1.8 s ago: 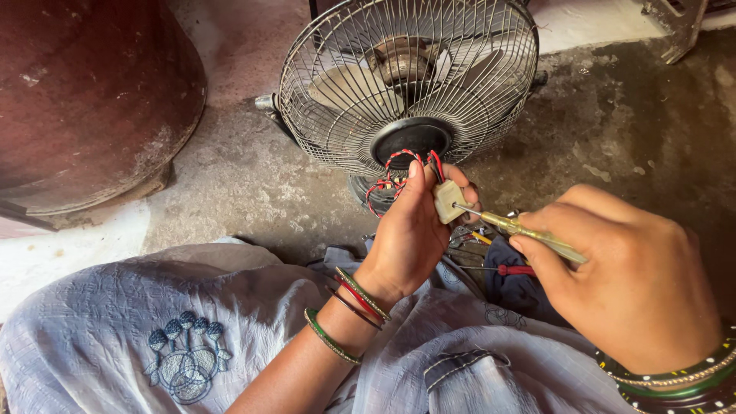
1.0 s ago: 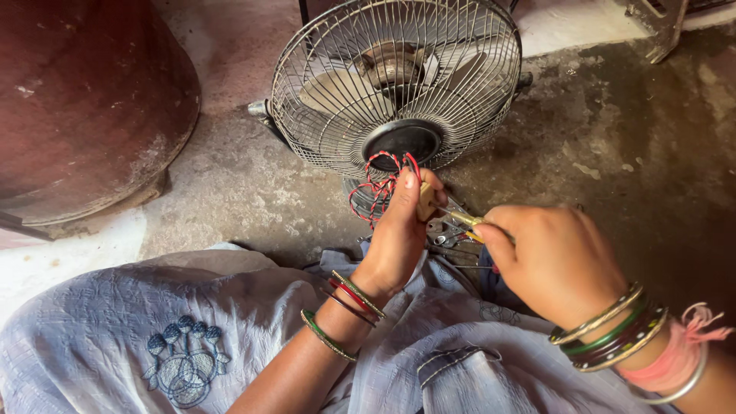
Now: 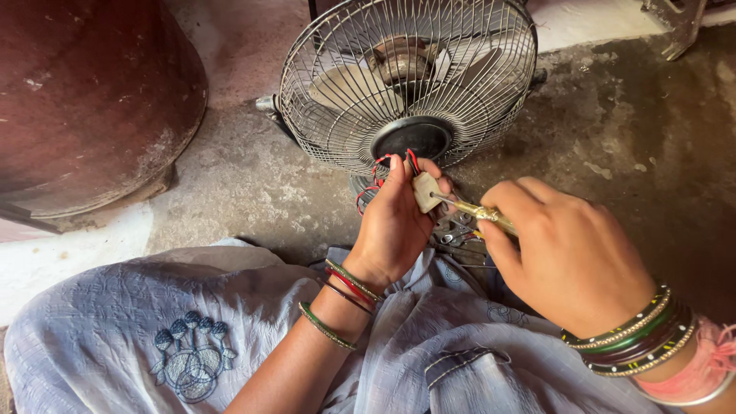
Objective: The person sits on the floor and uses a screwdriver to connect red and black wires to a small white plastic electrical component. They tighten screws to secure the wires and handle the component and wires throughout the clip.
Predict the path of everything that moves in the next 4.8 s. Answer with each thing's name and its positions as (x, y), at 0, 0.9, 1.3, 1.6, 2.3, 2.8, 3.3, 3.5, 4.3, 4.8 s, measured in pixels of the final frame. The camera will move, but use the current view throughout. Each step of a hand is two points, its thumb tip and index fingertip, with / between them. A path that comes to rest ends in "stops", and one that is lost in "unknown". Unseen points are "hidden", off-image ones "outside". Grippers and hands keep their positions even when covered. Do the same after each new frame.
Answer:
yellow tester screwdriver with red cap: (483, 214) (458, 205) (458, 204) (462, 206) (475, 210) (468, 210) (471, 211) (472, 210) (482, 211) (480, 210)
white plastic plug base: (424, 194) (421, 197) (427, 200) (428, 202) (431, 203) stops
left hand: (389, 156)/(435, 172) (389, 159)/(432, 176) (397, 162)/(440, 181) (400, 163)/(441, 183) (404, 165)/(445, 184) stops
right hand: (485, 226)/(498, 214) (480, 239)/(481, 212) (495, 224)/(482, 210) (489, 221)/(495, 223) (472, 228)/(495, 204) (472, 221)/(493, 210) (471, 221)/(498, 207) (492, 220)/(493, 213) (488, 218)/(496, 209) (492, 227)/(492, 205)

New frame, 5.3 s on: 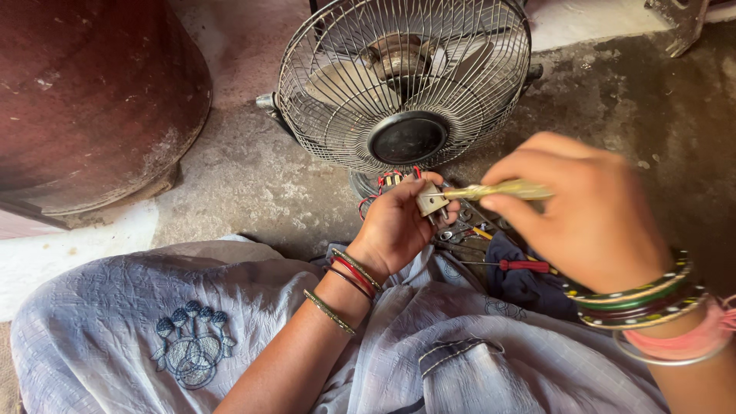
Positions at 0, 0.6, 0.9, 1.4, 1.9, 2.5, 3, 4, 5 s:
yellow tester screwdriver with red cap: (497, 191) (482, 252) stops
white plastic plug cover: (431, 200) (470, 203) (490, 214) (510, 224) (533, 216) (545, 212) (532, 225) stops
white plastic plug base: (431, 205) (441, 205) (444, 213) (440, 219) (440, 216) (440, 222) (435, 223) (446, 227) (431, 227)
red and black twisted wire: (379, 190) (383, 201) (386, 209) (387, 212) (386, 212) (389, 210) (391, 207) (409, 200) (463, 190)
small metal plug pin: (444, 214) (454, 217) hidden hidden hidden hidden hidden (469, 220) (497, 206)
left hand: (419, 177)/(441, 181) (427, 179)/(454, 183) (431, 183)/(457, 197) (440, 200)/(453, 205) (435, 198)/(447, 201) (436, 203)/(452, 208) (438, 204)/(448, 203) (453, 204)/(461, 205) (438, 195)/(457, 211)
right hand: (497, 200)/(502, 185) (491, 216)/(494, 217) (446, 223)/(453, 197) (469, 215)/(453, 206) (496, 204)/(474, 199) (533, 206)/(532, 205) (531, 209)/(534, 211) (480, 216)/(478, 214) (502, 202)/(499, 200)

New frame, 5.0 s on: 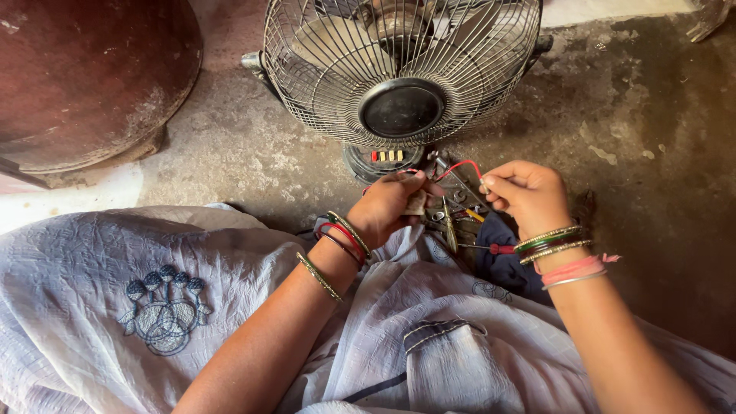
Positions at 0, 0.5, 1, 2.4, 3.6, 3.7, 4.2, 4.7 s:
yellow tester screwdriver with red cap: (450, 230) (450, 230) (450, 230) (450, 230) (521, 165) stops
white plastic plug base: (415, 204) (463, 216) hidden hidden (472, 185) stops
red and black twisted wire: (451, 168) (408, 186) (415, 187) (433, 168) (446, 150) stops
small metal plug pin: (484, 186) (496, 190) (496, 190) (450, 185) (449, 166) stops
left hand: (425, 171)/(443, 190) (463, 216)/(457, 212) (487, 196)/(467, 198) (446, 195)/(443, 189) (449, 177)/(448, 171) stops
right hand: (489, 182)/(487, 181) (499, 185)/(498, 185) (499, 181)/(499, 181) (473, 185)/(470, 186) (571, 156)/(552, 143) (570, 156)/(554, 143) stops

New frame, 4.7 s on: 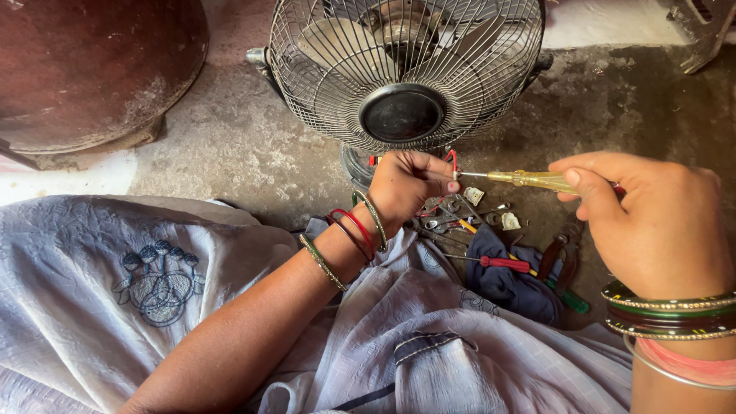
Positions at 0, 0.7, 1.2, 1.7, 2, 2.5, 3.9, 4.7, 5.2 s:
yellow tester screwdriver with red cap: (529, 179) (517, 183) (508, 184) (514, 187) (516, 186) (519, 190) (518, 198) (518, 200) (538, 182)
right hand: (575, 172)/(565, 162) (543, 179)/(546, 169) (524, 193)/(516, 176) (523, 186)/(532, 178) (521, 198)/(525, 173) (512, 204)/(520, 170) (505, 198)/(514, 182) (507, 199)/(515, 183) (535, 187)/(543, 173)

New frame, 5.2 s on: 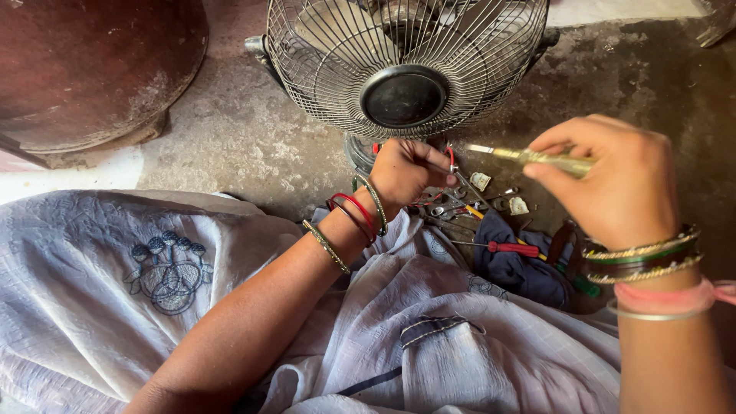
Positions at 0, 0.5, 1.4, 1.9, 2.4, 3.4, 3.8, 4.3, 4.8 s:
yellow tester screwdriver with red cap: (535, 158) (457, 244) stops
red and black twisted wire: (450, 154) (445, 155) (456, 177) (435, 171) (441, 186) (427, 178) (448, 208) (437, 211) (446, 200)
small metal plug pin: (453, 169) (449, 170) (458, 191) hidden hidden hidden hidden hidden hidden
left hand: (449, 183)/(450, 172) (445, 181)/(446, 172) (452, 200)/(455, 191) (445, 241)/(454, 230) (447, 175)/(452, 177) (457, 204)/(457, 211) (464, 189)/(447, 187) (454, 175)/(449, 186) (461, 176)/(462, 186)
right hand: (537, 169)/(545, 154) (477, 181)/(476, 183) (473, 171)/(468, 176) (506, 149)/(504, 159) (484, 164)/(475, 164) (486, 171)/(486, 184) (472, 170)/(475, 173) (518, 186)/(511, 179) (500, 184)/(502, 180)

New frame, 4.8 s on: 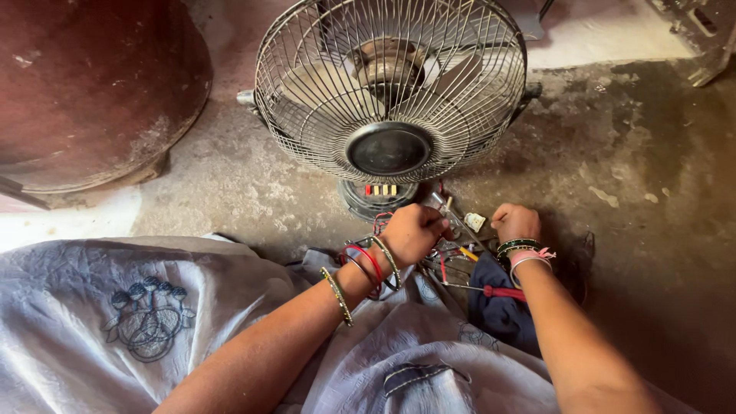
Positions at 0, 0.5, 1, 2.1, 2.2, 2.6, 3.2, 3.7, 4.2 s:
yellow tester screwdriver with red cap: (443, 292) (443, 292) hidden (493, 210) (494, 212) (492, 219) stops
red and black twisted wire: (435, 247) (435, 247) (421, 240) (410, 234) (410, 235) (419, 244) stops
small metal plug pin: (447, 204) (447, 206) (433, 196) (426, 190) (428, 190) (438, 191) stops
left hand: (448, 224)/(450, 233) (440, 224)/(443, 226) (433, 207)/(438, 213) (420, 193)/(429, 205) (422, 193)/(430, 207) (431, 192)/(440, 210) stops
right hand: (494, 224)/(496, 221) (493, 224)/(488, 221) (433, 298)/(442, 289) (520, 205)/(517, 198) (521, 213)/(521, 199) (515, 220)/(517, 204) stops

